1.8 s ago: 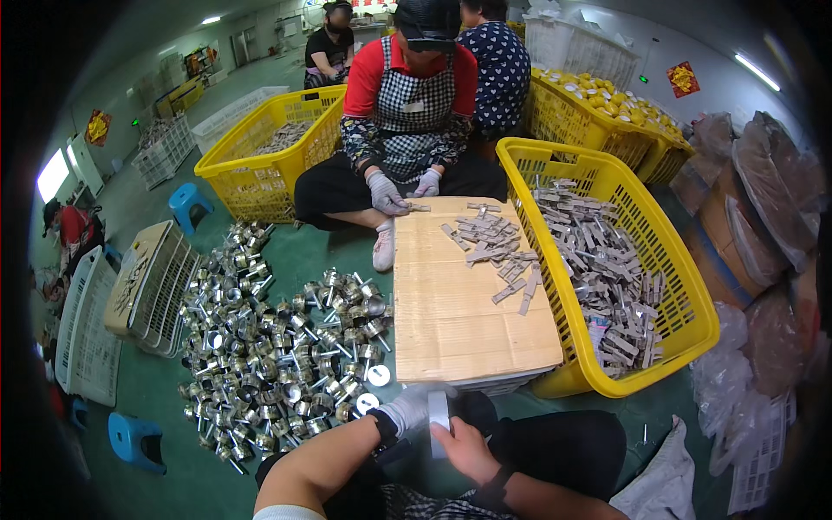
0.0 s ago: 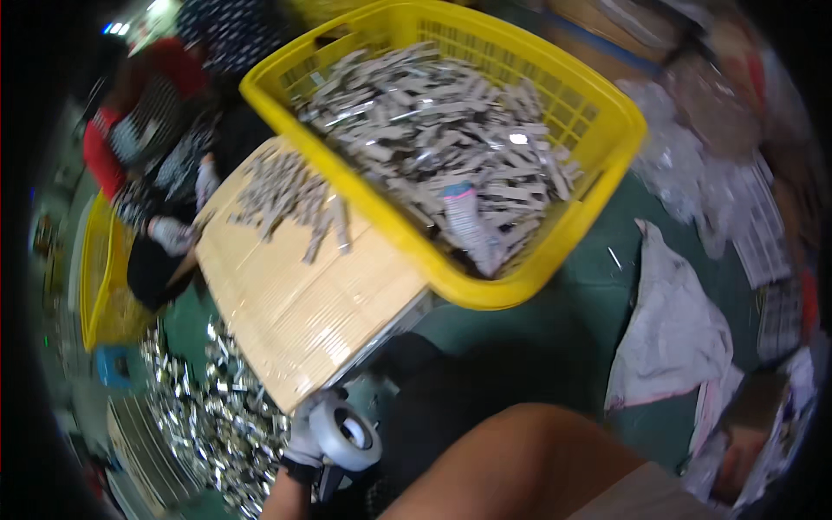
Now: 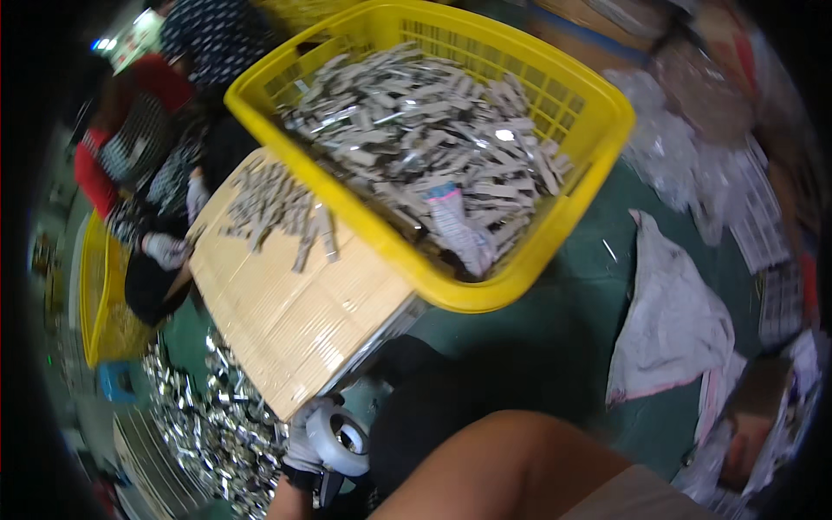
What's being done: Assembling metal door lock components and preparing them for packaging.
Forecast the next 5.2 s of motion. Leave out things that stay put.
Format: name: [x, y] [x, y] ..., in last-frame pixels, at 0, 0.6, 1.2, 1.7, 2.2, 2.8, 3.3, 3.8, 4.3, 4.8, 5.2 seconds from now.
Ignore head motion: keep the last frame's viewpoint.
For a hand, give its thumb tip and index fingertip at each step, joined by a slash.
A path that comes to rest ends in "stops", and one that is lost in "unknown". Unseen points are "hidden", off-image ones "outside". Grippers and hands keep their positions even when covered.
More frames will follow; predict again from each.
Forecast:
roll of white tape: [339, 439] [367, 418] [378, 397] [372, 405] [374, 379] [373, 402] stops
left hand: [328, 407]/[334, 400] [366, 402]/[363, 384] [375, 383]/[371, 368] [365, 389]/[364, 374] [373, 384]/[370, 360] [372, 394]/[367, 374] stops

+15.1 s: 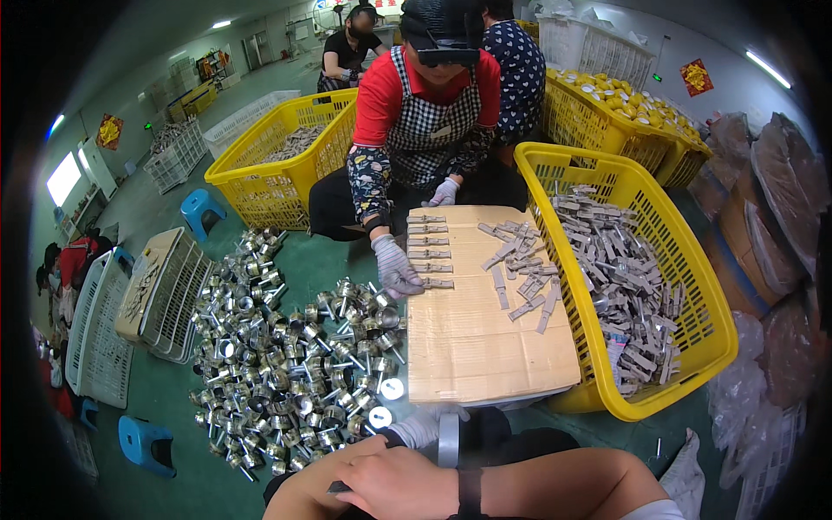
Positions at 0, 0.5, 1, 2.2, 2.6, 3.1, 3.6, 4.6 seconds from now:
left hand: [456, 418]/[462, 420] [456, 427]/[464, 419] [454, 420]/[462, 416] [456, 428]/[465, 420] [452, 421]/[459, 416] [460, 416]/[466, 415] [523, 464]/[527, 458] [463, 420]/[467, 419]
right hand: [348, 498]/[356, 483] [346, 496]/[358, 483] [347, 498]/[359, 485] [348, 498]/[359, 484] [338, 504]/[340, 489] [342, 498]/[341, 483] [343, 496]/[339, 483] [345, 499]/[350, 485]

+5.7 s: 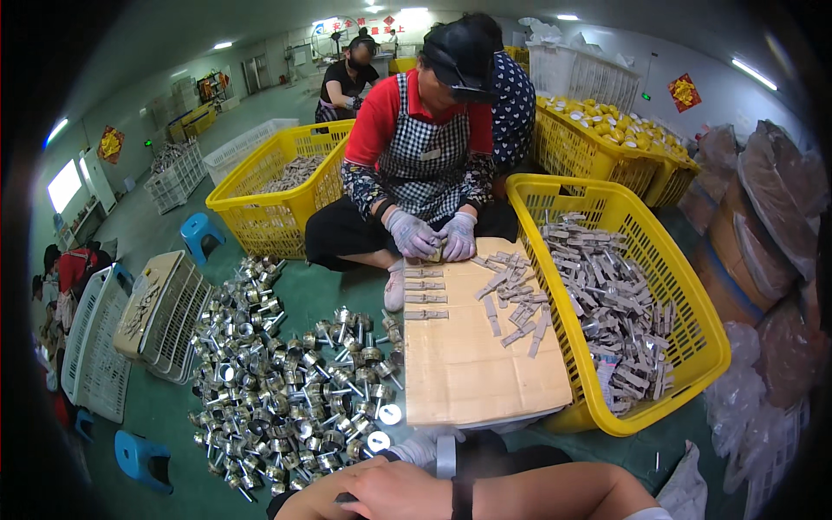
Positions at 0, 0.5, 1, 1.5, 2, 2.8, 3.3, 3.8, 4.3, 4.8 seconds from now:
small black cutter: [346, 498] [344, 497] [346, 499] hidden hidden [468, 469] stops
right hand: [348, 511]/[347, 497] [348, 510]/[352, 497] [357, 503]/[353, 487] [422, 460]/[437, 453] [453, 471]/[461, 461] [450, 469]/[448, 470] stops

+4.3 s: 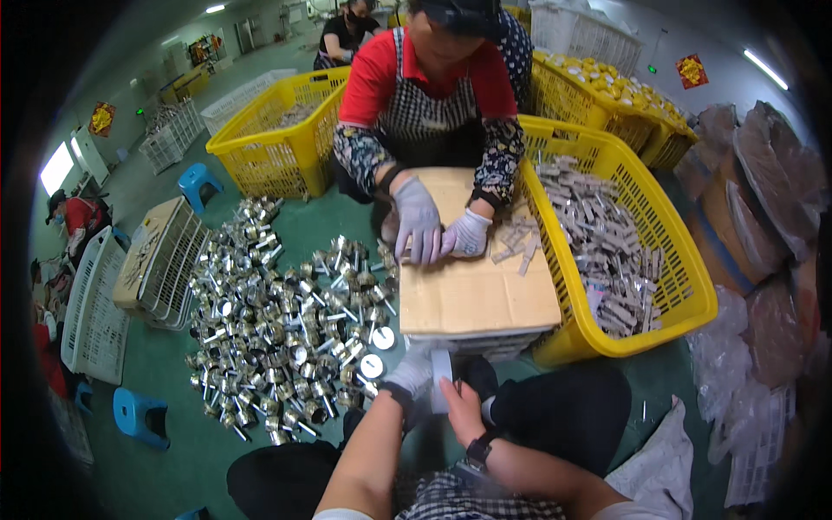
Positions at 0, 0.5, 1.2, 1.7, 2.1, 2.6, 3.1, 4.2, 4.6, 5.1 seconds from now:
roll of white tape: [441, 380] [440, 381] [443, 378] [441, 377] [444, 377] [445, 363] [446, 369] [444, 369] [441, 380] [445, 387]
right hand: [447, 381]/[446, 395] [444, 382]/[441, 393] [434, 390]/[435, 392] [436, 385]/[435, 392] [433, 389]/[430, 394] [442, 382]/[437, 393] [448, 378]/[442, 395] [448, 384]/[444, 382] [437, 392]/[434, 396] [482, 362]/[465, 375]

